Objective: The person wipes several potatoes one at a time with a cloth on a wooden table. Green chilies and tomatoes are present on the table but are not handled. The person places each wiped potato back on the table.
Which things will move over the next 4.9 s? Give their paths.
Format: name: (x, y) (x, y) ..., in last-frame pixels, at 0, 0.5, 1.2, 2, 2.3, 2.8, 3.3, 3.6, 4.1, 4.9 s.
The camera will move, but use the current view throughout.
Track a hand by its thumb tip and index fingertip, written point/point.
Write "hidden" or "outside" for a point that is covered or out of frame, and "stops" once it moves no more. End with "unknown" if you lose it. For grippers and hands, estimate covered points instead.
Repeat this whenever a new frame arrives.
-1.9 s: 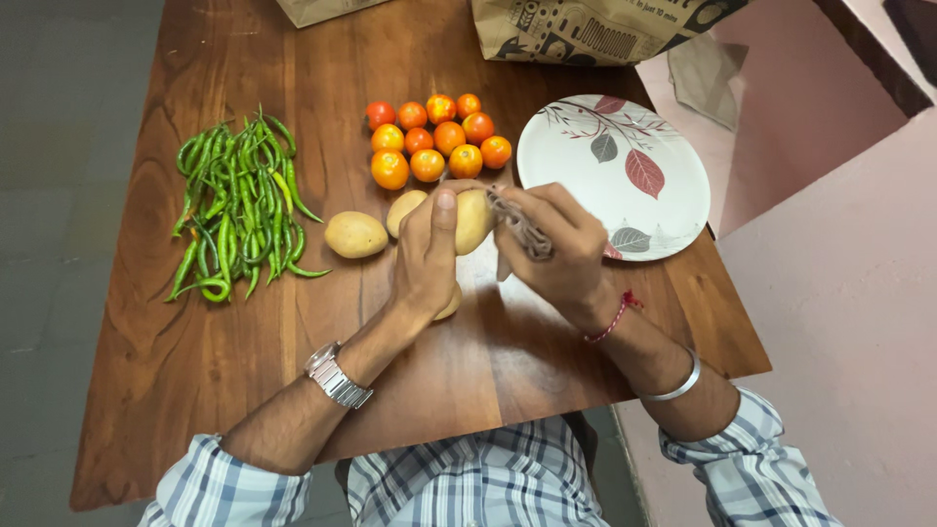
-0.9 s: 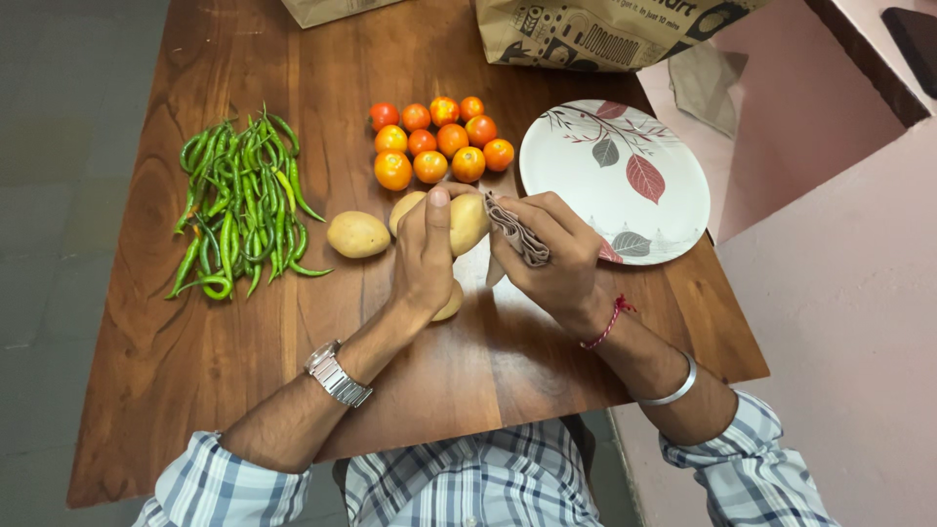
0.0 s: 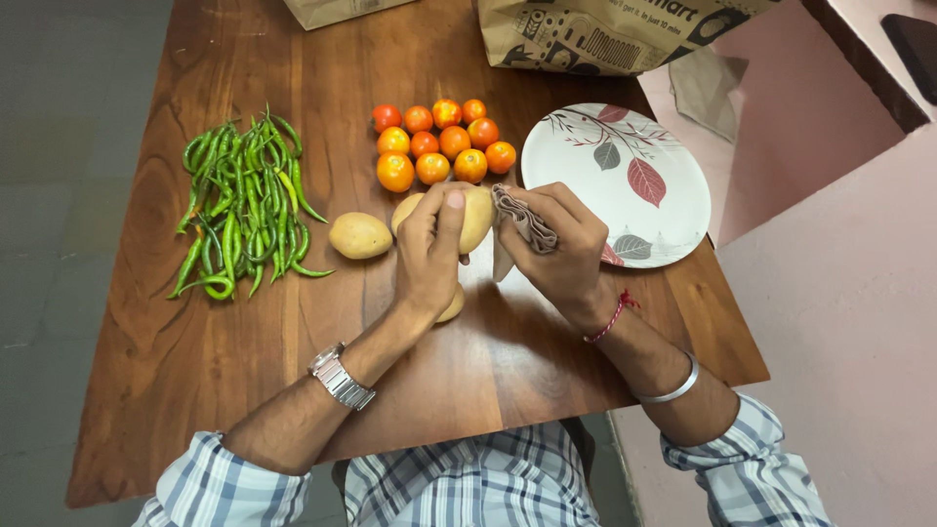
folded grey-brown cloth: (523, 224) (482, 272) (499, 254) (514, 234) (492, 262) (504, 248) (498, 255) (470, 281) (519, 233) (478, 275)
left hand: (456, 194)/(476, 193) (437, 192)/(460, 197) (446, 195)/(468, 194) (431, 189)/(471, 193) (446, 190)/(462, 183) (433, 189)/(466, 194) (413, 187)/(458, 191) (404, 186)/(458, 195) (441, 195)/(482, 195) (408, 186)/(483, 205)
right hand: (508, 215)/(508, 187) (468, 277)/(462, 241) (484, 251)/(481, 219) (495, 230)/(502, 201) (479, 258)/(476, 227) (489, 244)/(491, 212) (483, 254)/(480, 218) (456, 276)/(454, 250) (504, 225)/(506, 195) (463, 273)/(462, 243)

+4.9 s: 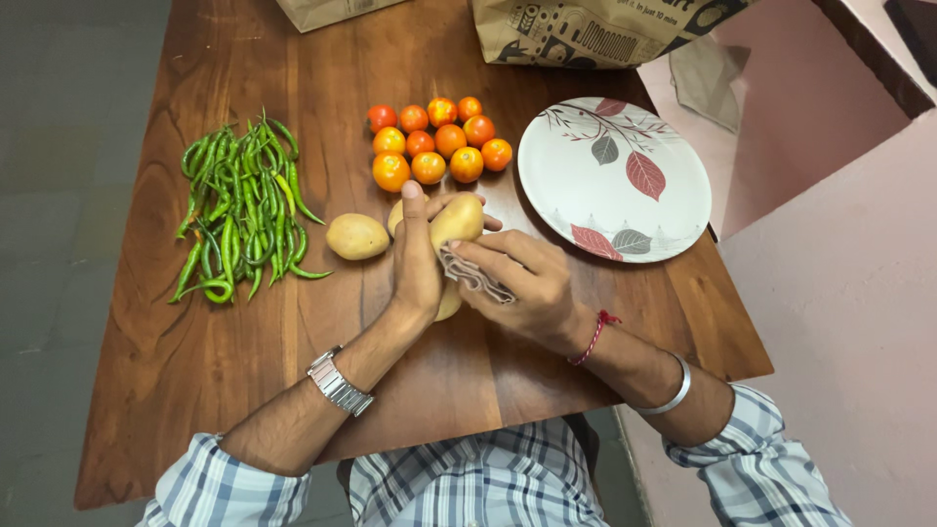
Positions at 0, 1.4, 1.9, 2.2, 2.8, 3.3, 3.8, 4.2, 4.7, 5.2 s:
folded grey-brown cloth: (474, 275) (498, 255) (507, 238) (471, 271) (511, 235) (500, 254) (480, 268) (516, 226) (479, 268) (496, 254)
left hand: (403, 187)/(479, 205) (422, 182)/(483, 205) (457, 199)/(486, 203) (434, 189)/(468, 197) (433, 186)/(477, 195) (420, 188)/(467, 192) (425, 183)/(470, 197) (447, 191)/(486, 198) (416, 182)/(465, 195) (454, 191)/(479, 199)
right hand: (460, 273)/(457, 243) (480, 248)/(483, 218) (490, 236)/(490, 204) (460, 272)/(453, 240) (496, 227)/(499, 201) (480, 249)/(480, 220) (465, 266)/(464, 236) (499, 216)/(503, 191) (465, 269)/(459, 236) (478, 250)/(481, 220)

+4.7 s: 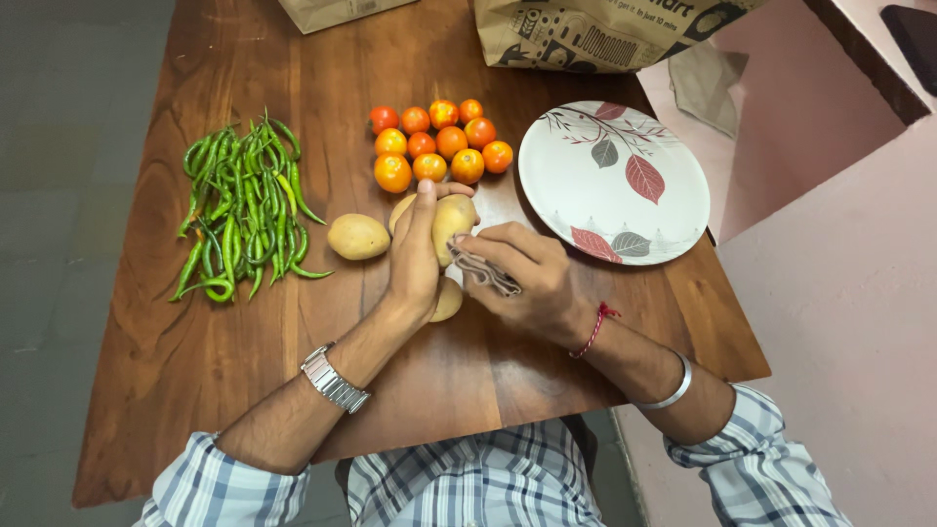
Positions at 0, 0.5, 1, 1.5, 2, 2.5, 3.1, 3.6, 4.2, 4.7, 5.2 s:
folded grey-brown cloth: (482, 269) (499, 255) (514, 237) (473, 273) (503, 247) (479, 269) (484, 270) (504, 248) (497, 254) (477, 282) (503, 246)
left hand: (419, 183)/(468, 196) (457, 192)/(481, 200) (461, 201)/(480, 198) (428, 183)/(462, 186) (450, 191)/(471, 203) (443, 188)/(455, 182) (455, 197)/(466, 189) (450, 199)/(479, 201) (412, 190)/(464, 198) stops
right hand: (467, 270)/(462, 237) (481, 251)/(484, 222) (496, 233)/(500, 204) (458, 270)/(455, 243) (489, 242)/(489, 212) (471, 268)/(464, 237) (474, 270)/(468, 239) (489, 244)/(486, 213) (480, 247)/(478, 216) (467, 278)/(458, 246) (484, 241)/(488, 210)

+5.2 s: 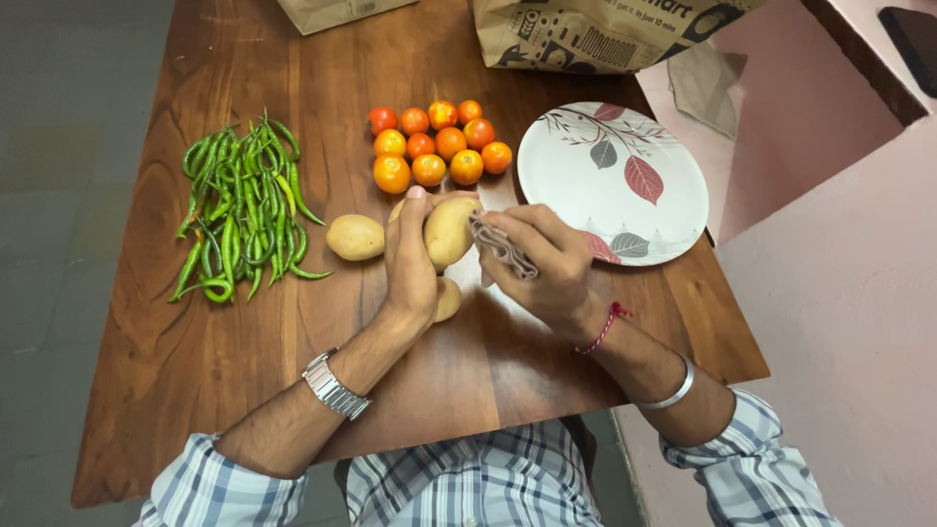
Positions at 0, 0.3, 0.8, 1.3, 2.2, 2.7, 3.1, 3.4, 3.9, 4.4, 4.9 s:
folded grey-brown cloth: (502, 247) (493, 262) (480, 278) (509, 233) (510, 242) (478, 275) (495, 261) (514, 234) (474, 284) (515, 240) (489, 271)
left hand: (413, 191)/(469, 203) (411, 192)/(468, 203) (405, 191)/(464, 203) (456, 201)/(481, 204) (435, 192)/(475, 198) (438, 193)/(449, 182) (428, 194)/(457, 201) (453, 200)/(463, 192) (427, 189)/(455, 194) (405, 186)/(470, 206) (384, 183)/(451, 195)
right hand: (484, 243)/(488, 211) (478, 261)/(475, 226) (466, 275)/(463, 242) (493, 227)/(495, 200) (491, 235)/(497, 206) (464, 274)/(461, 244) (478, 257)/(477, 229) (496, 226)/(499, 198) (458, 279)/(456, 254) (498, 229)/(502, 205) (476, 266)/(471, 235)

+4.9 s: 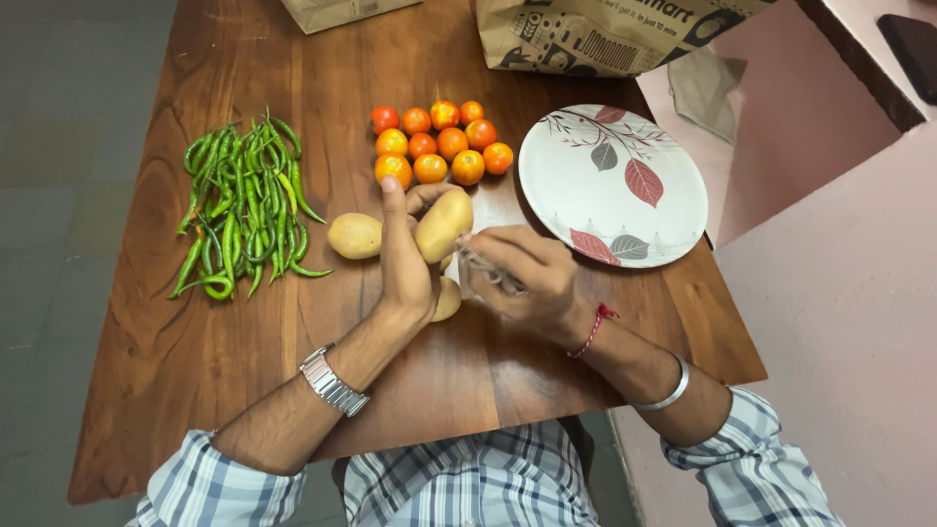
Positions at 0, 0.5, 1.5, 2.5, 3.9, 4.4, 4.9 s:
folded grey-brown cloth: (489, 271) (507, 238) (510, 242) (504, 260) (501, 257) stops
oblong yellow potato: (444, 225) (453, 226) (452, 226) (404, 198) (366, 278) stops
left hand: (384, 183)/(452, 195) (450, 196)/(472, 197) (467, 202)/(476, 192) (437, 222)/(393, 161) (364, 293)/(352, 267) outside unknown
right hand: (476, 266)/(472, 235) (492, 230)/(496, 203) (494, 234)/(498, 206) (485, 250)/(487, 229) (485, 250)/(483, 226) (479, 251)/(481, 226) (477, 249)/(478, 227)

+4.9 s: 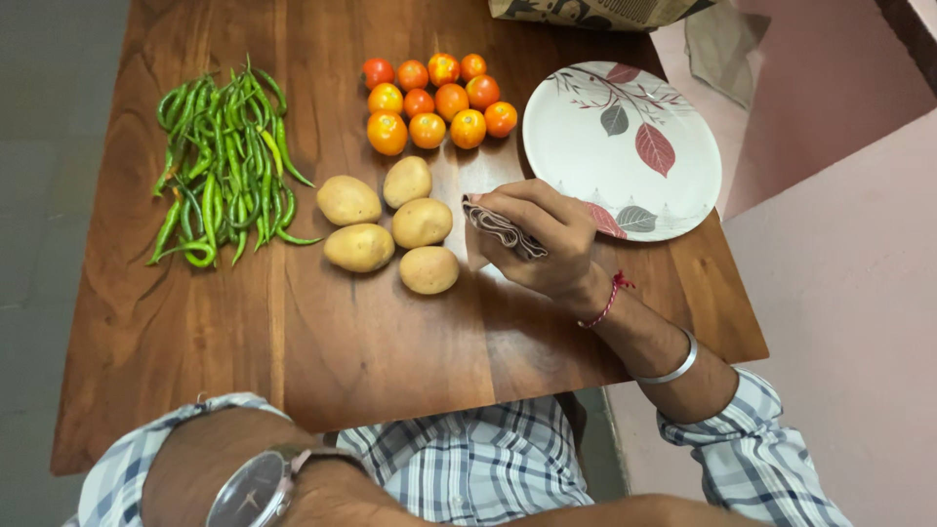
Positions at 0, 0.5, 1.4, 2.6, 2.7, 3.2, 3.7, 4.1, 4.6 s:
folded grey-brown cloth: (502, 230) (504, 228) (509, 224) (499, 222) (485, 240) (526, 193) (481, 238) (524, 180) (496, 221)
oval tan potato: (348, 201) (348, 201) (348, 183) (469, 173) (469, 171) (471, 187) (462, 168) (474, 190) (462, 180)
right hand: (481, 223)/(483, 199) (497, 251)/(491, 215) (491, 219)/(489, 190) (483, 223)/(479, 189) (472, 237)/(469, 204) (509, 189)/(510, 157) (471, 233)/(462, 200) (519, 175)/(516, 141) (486, 226)/(476, 188)

